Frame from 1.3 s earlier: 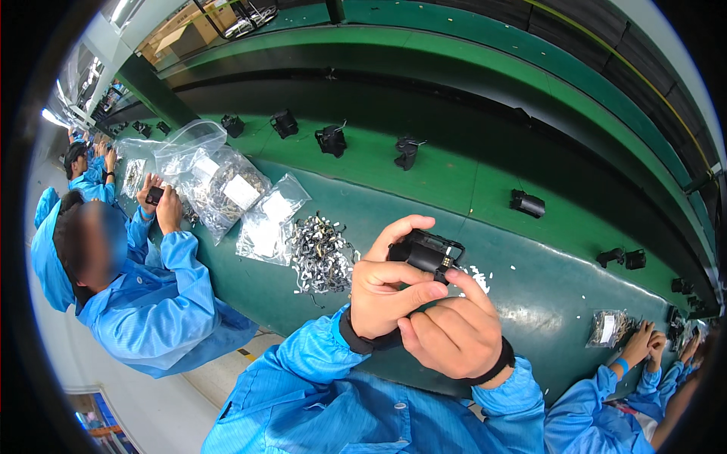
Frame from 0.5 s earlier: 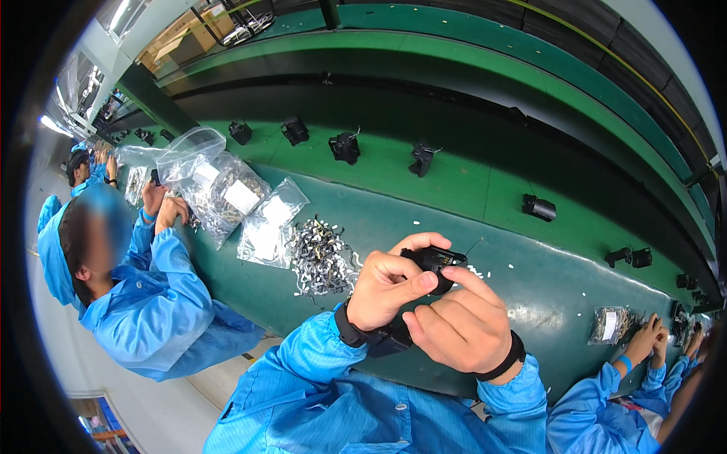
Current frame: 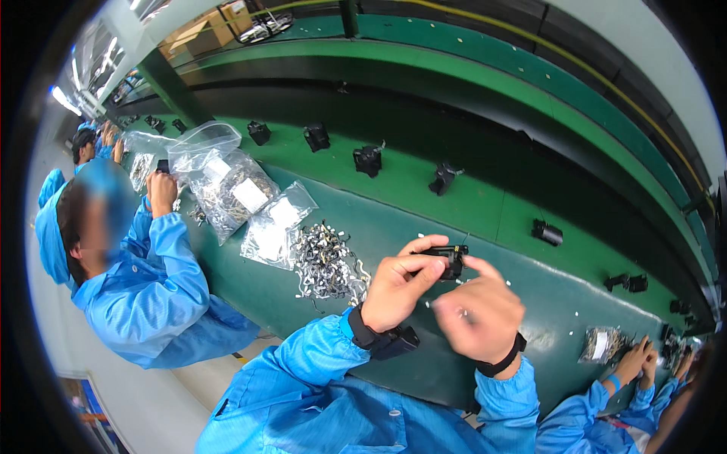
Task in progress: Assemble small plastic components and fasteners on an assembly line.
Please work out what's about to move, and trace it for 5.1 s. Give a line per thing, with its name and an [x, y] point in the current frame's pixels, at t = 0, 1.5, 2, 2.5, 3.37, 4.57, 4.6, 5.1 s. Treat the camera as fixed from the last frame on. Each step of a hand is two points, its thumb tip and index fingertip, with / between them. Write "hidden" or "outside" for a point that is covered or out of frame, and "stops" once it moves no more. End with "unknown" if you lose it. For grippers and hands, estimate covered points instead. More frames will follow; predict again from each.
black plastic housing: [444, 261] [602, 263] stops
thin wavy flex cable: hidden hidden hidden [369, 283] [477, 275] [444, 303] [444, 304] [451, 296]
left hand: [442, 270]/[449, 273] [450, 418]/[475, 417] [453, 400]/[479, 395] [453, 390]/[477, 386] [429, 284]/[446, 273] [443, 299]/[456, 302] stops
right hand: [437, 302]/[446, 303] [350, 312]/[355, 283] [359, 289]/[362, 286] [373, 281]/[377, 280] [498, 265]/[497, 270] [466, 302]/[448, 285] [466, 302]/[447, 284] [469, 301]/[458, 293]

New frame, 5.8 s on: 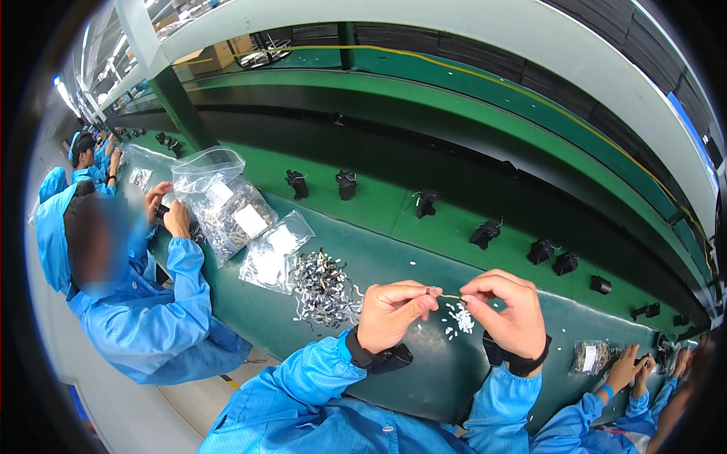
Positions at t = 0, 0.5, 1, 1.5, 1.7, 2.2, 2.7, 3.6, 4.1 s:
thin wavy flex cable: [448, 296] [438, 294] [438, 287] [436, 286] [442, 296] [435, 301] [443, 300] [423, 310] [429, 310]
left hand: [428, 300]/[438, 293] [432, 298]/[446, 300] [433, 295]/[442, 296] [432, 290]/[443, 290] [437, 299]/[446, 298] [439, 312]/[444, 302] [438, 304]/[436, 302] [419, 299]/[427, 304] [428, 298]/[437, 309]
right hand: [464, 302]/[465, 292] [445, 302]/[442, 287] [446, 297]/[448, 288] [442, 295]/[441, 284] [446, 306]/[445, 295] [453, 309]/[451, 301] [449, 307]/[455, 301] [432, 306]/[438, 294] [437, 306]/[442, 297]

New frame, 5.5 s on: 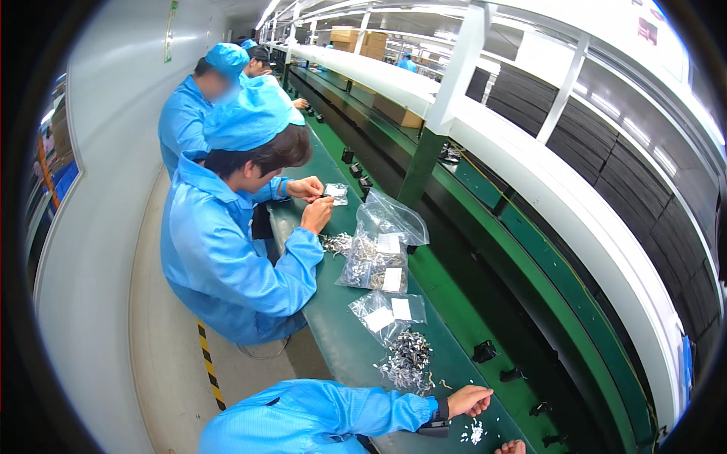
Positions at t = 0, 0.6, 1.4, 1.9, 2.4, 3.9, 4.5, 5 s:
left hand: [492, 389]/[484, 405] [490, 394]/[483, 406] [485, 405]/[476, 415] [483, 405]/[474, 416] [484, 404]/[475, 415] [479, 403]/[473, 412] [483, 434]/[477, 438] outside
right hand: [521, 443]/[517, 441] [511, 439]/[510, 436] [502, 440]/[501, 438] stops

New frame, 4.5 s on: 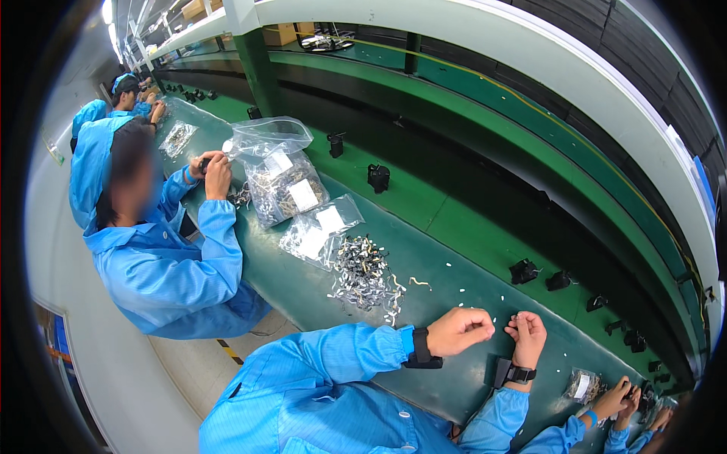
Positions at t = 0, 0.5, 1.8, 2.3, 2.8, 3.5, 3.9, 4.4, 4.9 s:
left hand: [490, 330]/[486, 335] [488, 379]/[484, 378] [458, 269]/[461, 277] [456, 261]/[459, 270] [427, 216]/[426, 214] [434, 216]/[399, 197] [402, 198]/[371, 187] [375, 251]/[384, 239] [480, 282]/[478, 284]

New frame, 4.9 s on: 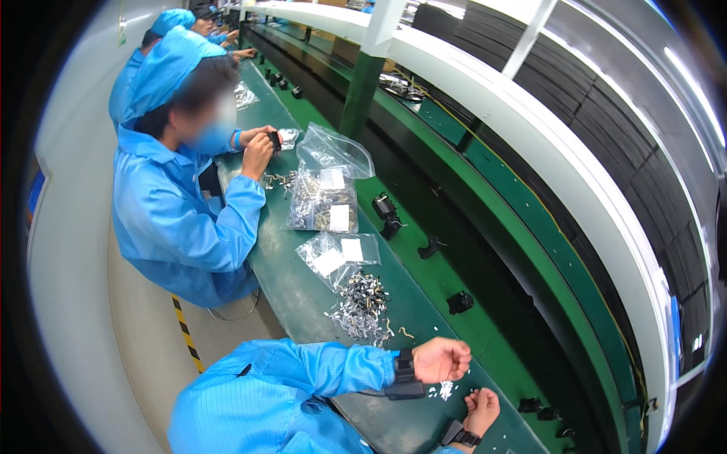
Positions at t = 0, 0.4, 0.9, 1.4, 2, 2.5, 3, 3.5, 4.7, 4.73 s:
thin wavy flex cable: hidden hidden hidden [476, 396] [493, 407] [490, 407] [492, 406] [489, 405] [469, 387] [469, 386]
left hand: [462, 352]/[459, 353] [457, 356]/[453, 356] [457, 371]/[455, 371] [453, 379]/[453, 380] [453, 398]/[453, 397] [452, 399]/[452, 398] [452, 404]/[452, 404] [451, 405]/[451, 405] [455, 309]/[457, 305] [452, 296]/[456, 292]
right hand: [484, 390]/[482, 390] [489, 392]/[487, 393] [487, 391]/[485, 392] [485, 394]/[483, 395] [495, 403]/[493, 403] [494, 403]/[492, 403] [494, 402]/[492, 402] [493, 401]/[492, 401] [484, 385]/[482, 383] [483, 384]/[481, 382]

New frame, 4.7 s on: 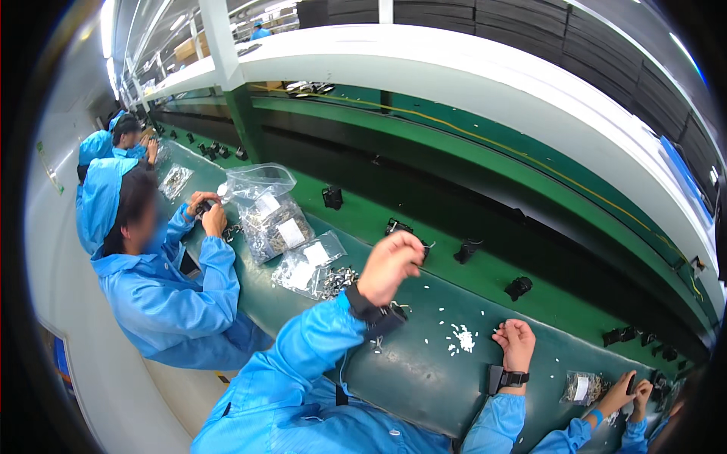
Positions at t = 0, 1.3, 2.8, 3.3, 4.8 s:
thin wavy flex cable: [498, 330] [517, 320] [457, 344] [456, 335] [456, 345]
black plastic housing: [398, 228] [445, 316] [455, 312] [457, 308] [469, 327]
left hand: [417, 253]/[419, 247] [413, 303]/[450, 283] [474, 309]/[481, 298] [476, 299]/[479, 293] [482, 291]/[490, 313]
right hand: [511, 322]/[508, 322] [525, 326]/[523, 326] [466, 351]/[479, 351] [465, 340]/[476, 343] [457, 356]/[461, 332]

